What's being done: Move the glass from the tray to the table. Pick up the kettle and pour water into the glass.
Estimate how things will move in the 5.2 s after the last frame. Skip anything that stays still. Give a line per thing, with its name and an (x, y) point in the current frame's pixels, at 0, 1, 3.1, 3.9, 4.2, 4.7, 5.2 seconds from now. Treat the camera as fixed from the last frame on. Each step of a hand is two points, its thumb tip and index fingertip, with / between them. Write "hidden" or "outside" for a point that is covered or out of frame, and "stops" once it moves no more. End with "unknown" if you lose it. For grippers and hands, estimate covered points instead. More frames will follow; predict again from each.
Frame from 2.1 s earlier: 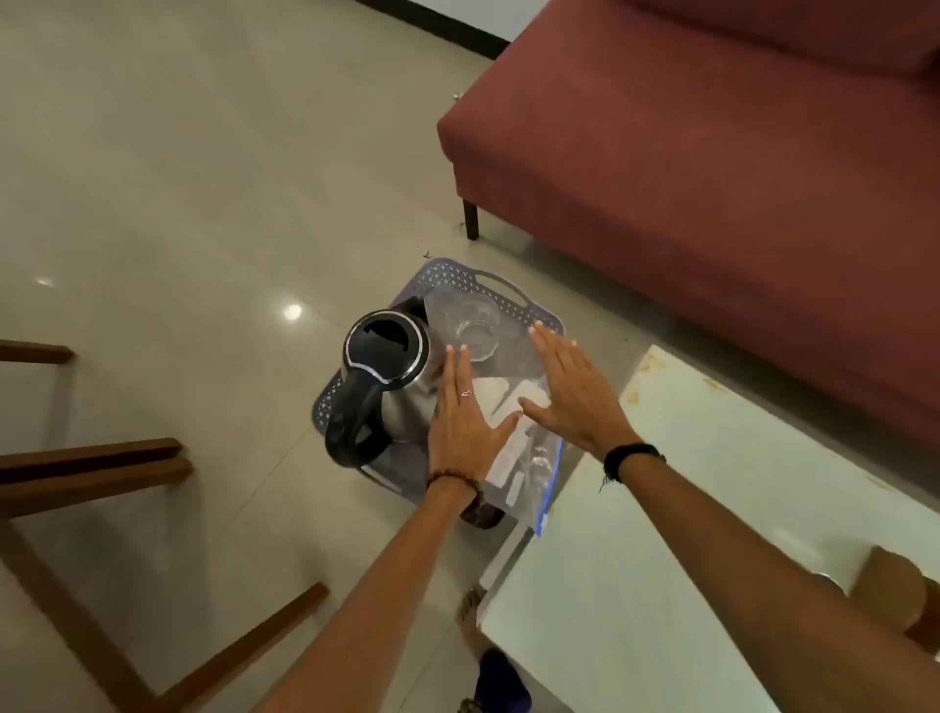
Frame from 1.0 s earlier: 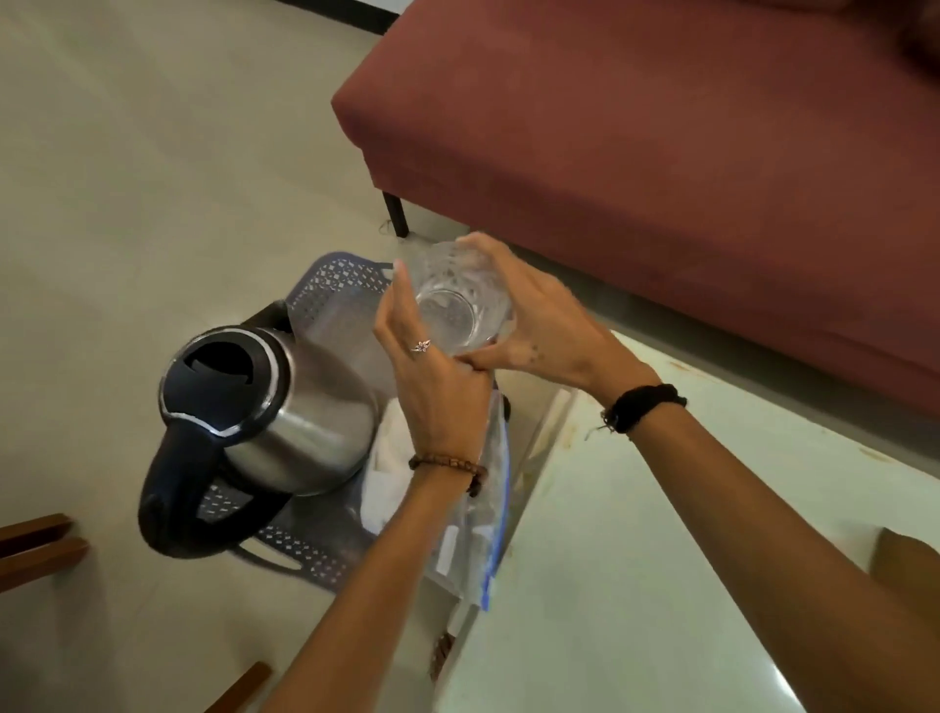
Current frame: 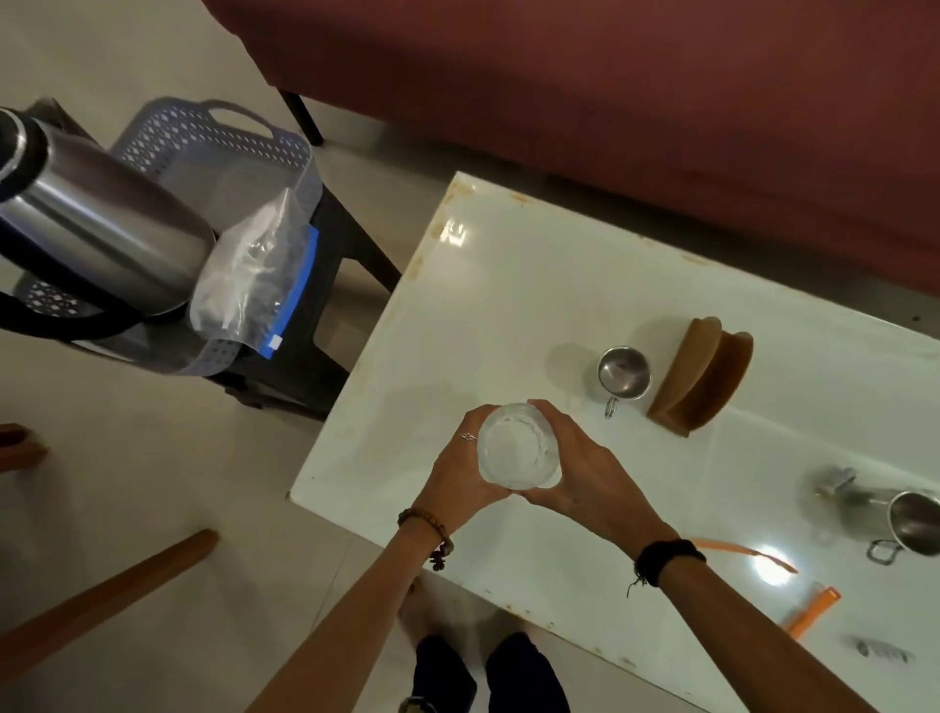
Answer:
clear drinking glass: (519, 445) (515, 448) (517, 443) (517, 443) (501, 432) (450, 429) (449, 429)
steel kettle with black handle: (81, 228) (81, 228) (118, 305) (633, 596) (578, 581) (544, 547) (557, 555)
left hand: (532, 485)/(514, 412) (529, 487)/(509, 409) (216, 463)/(129, 399) (535, 480)/(502, 400) (501, 454)/(480, 400) (469, 459)/(434, 397) (472, 468)/(431, 399)
right hand: (508, 488)/(524, 401) (503, 488)/(529, 406) outside (691, 712)/outside (596, 642)/outside (505, 558)/(544, 590) (481, 531)/(521, 559)

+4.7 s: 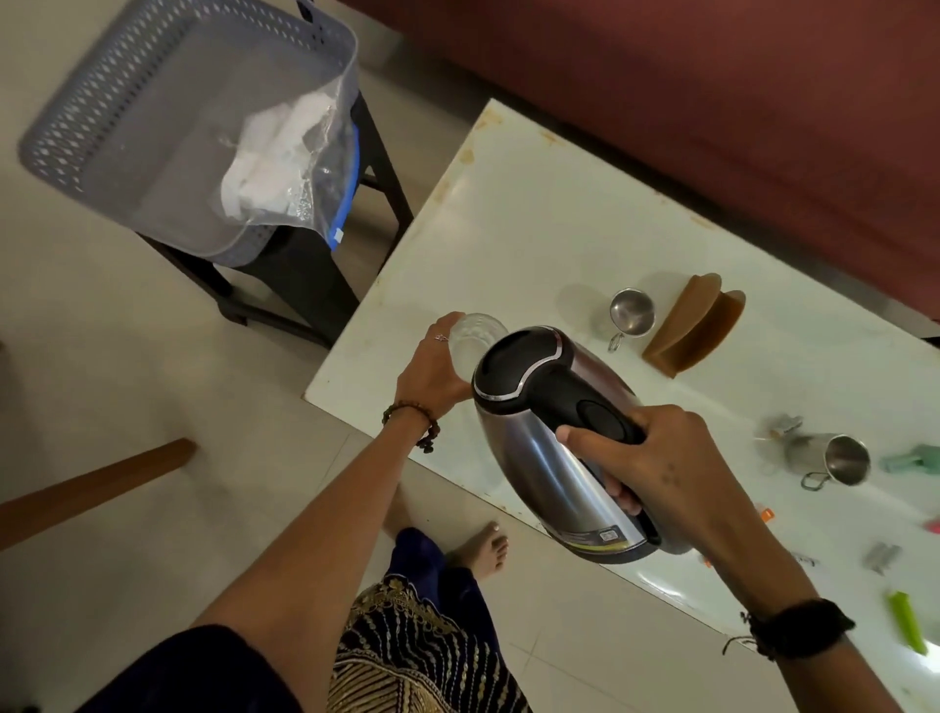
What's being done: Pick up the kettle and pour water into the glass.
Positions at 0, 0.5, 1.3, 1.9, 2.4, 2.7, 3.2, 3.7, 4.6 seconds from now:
steel kettle with black handle: (566, 441) (571, 449) (581, 457) (588, 457) (583, 459) (578, 457) (584, 461) stops
right hand: (559, 426)/(590, 453) (540, 403)/(567, 432) (536, 394)/(561, 434) (540, 389)/(565, 433) (529, 387)/(554, 432) (521, 383)/(550, 429) (527, 384)/(556, 430) stops

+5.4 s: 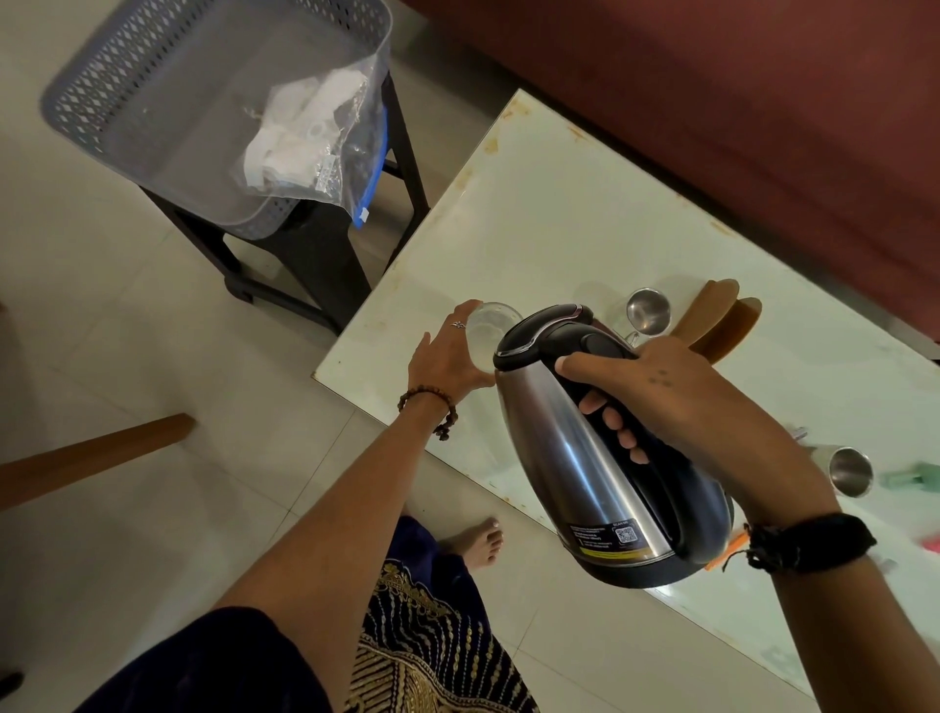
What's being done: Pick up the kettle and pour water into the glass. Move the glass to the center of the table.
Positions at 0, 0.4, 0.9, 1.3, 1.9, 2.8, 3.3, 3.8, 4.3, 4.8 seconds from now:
clear drinking glass: (489, 332) (490, 334) (495, 335) (480, 333) (480, 333) (480, 333) (480, 333) (480, 333) (489, 341) (521, 359)
steel kettle with black handle: (605, 445) (608, 445) (604, 432) (593, 393) (270, 41) (181, 11) (198, 41) (169, 60) stops
left hand: (507, 372)/(479, 303) (506, 373)/(477, 303) (508, 377)/(477, 302) (484, 377)/(454, 290) (198, 176)/(148, 68) (125, 166)/(71, 63) (93, 121)/(77, 83) (331, 339)/(318, 273) (481, 381)/(489, 302) (510, 404)/(528, 321)
right hand: (556, 366)/(581, 413) (566, 369)/(588, 417) (624, 424)/(671, 479) (668, 484)/(685, 542) outside/(100, 5) outside outside (337, 293)/(348, 272) (476, 388)/(533, 351) (505, 383)/(561, 332)

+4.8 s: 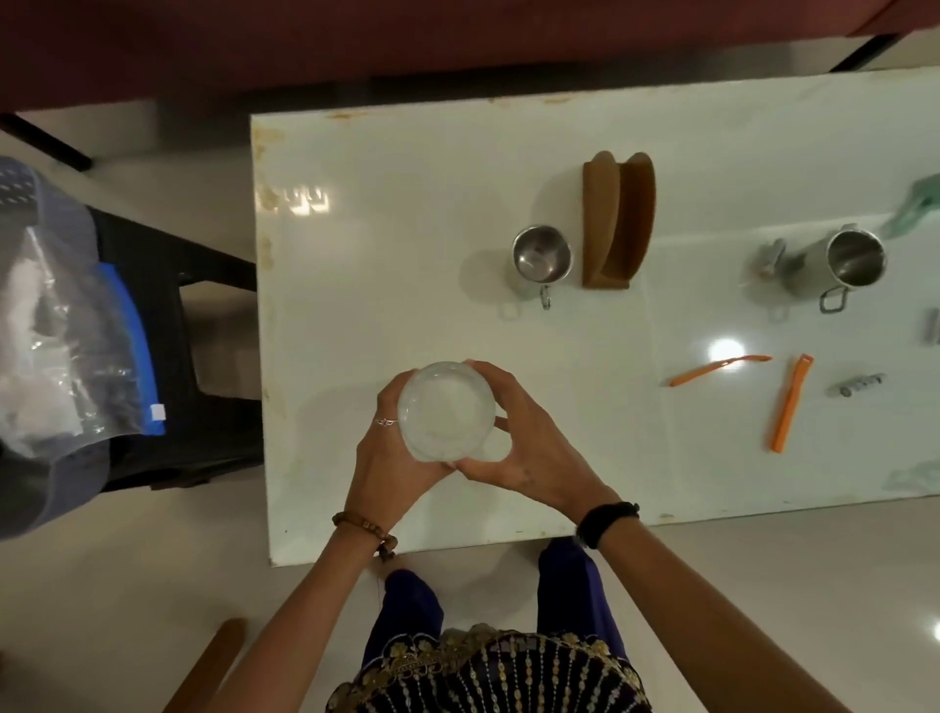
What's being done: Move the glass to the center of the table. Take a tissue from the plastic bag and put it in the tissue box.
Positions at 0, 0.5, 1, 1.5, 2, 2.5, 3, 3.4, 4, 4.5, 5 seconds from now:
clear drinking glass: (446, 412) (789, 261) (803, 138) (751, 152) (737, 158) stops
clear plastic bag with blue zipper: (70, 353) (70, 353) (70, 353) (70, 353) (70, 353) (70, 353) (70, 353) (70, 353) (69, 350) (6, 287) (605, 298)
left hand: (471, 460)/(421, 374) (774, 345)/(804, 203) (812, 189)/(787, 99) (776, 187)/(738, 117) (756, 194)/(724, 121) (772, 190)/(721, 121) (650, 273)/(688, 223) (318, 323)/(301, 268) (141, 453)/(68, 384) outside (581, 442)/(558, 388)
right hand: (443, 460)/(463, 359) (785, 323)/(856, 173) (816, 178)/(849, 76) (763, 189)/(781, 105) (754, 191)/(771, 111) (771, 196)/(804, 95) (729, 224)/(723, 208) (332, 311)/(326, 304) (90, 368)/(115, 376) outside (554, 342)/(572, 340)

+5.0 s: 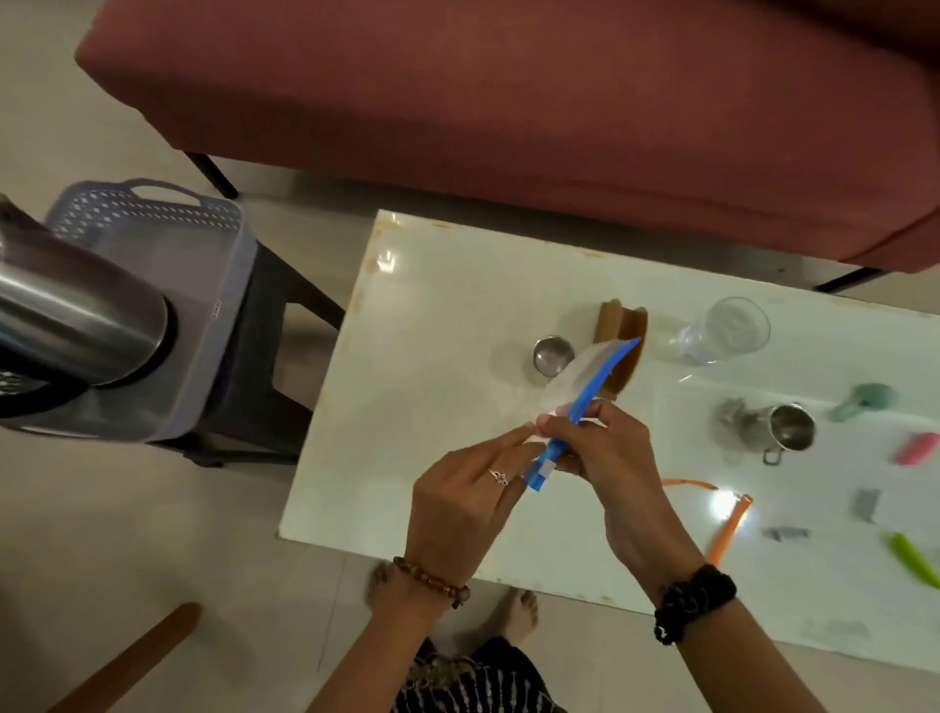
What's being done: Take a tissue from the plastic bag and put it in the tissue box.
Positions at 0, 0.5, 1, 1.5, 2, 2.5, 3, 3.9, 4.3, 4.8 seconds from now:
clear plastic bag with blue zipper: (579, 394) (570, 456) (524, 471) (514, 460) (531, 460) (530, 460) (521, 434) (532, 413) (510, 394) (447, 380)
left hand: (539, 473)/(534, 437) (543, 462)/(530, 454) (501, 451)/(509, 449) (455, 452)/(460, 456) (485, 422)/(513, 449) (515, 434)/(522, 421) (483, 432)/(487, 384) (539, 474)/(506, 397) (499, 470)/(477, 381) (457, 449)/(485, 396)
right hand: (538, 409)/(550, 411) (578, 456)/(575, 446) (536, 454)/(542, 447) (609, 417)/(624, 398) (532, 436)/(554, 428) (525, 439)/(539, 420) (556, 445)/(554, 410) (530, 437)/(517, 437) (566, 401)/(605, 387) (580, 387)/(603, 374)

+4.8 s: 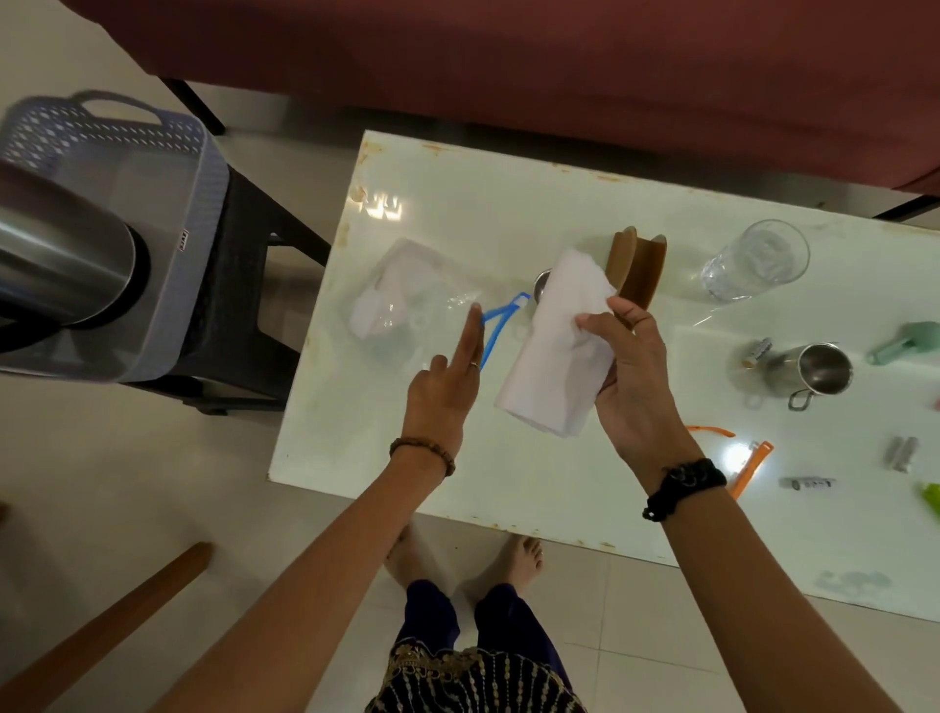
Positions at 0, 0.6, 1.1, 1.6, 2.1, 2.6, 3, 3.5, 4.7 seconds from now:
clear plastic bag with blue zipper: (426, 306) (445, 328) stops
white paper tissue: (560, 345) (577, 364) (545, 373) (541, 379) (541, 380) (542, 378) (540, 383) (544, 374) (527, 340)
left hand: (445, 388)/(476, 330) (519, 364)/(523, 340) (510, 316)/(569, 325) (515, 328)/(561, 328) (515, 348)/(553, 334) (530, 357)/(565, 335) (507, 352)/(550, 343) (514, 359)/(520, 333) (476, 354)/(540, 364)
right hand: (580, 314)/(607, 299) (572, 350)/(612, 322) (544, 359)/(542, 328) (523, 377)/(553, 330) (536, 369)/(552, 337) (534, 370)/(551, 334) (552, 362)/(561, 335) (585, 354)/(593, 335) (532, 403)/(494, 361)

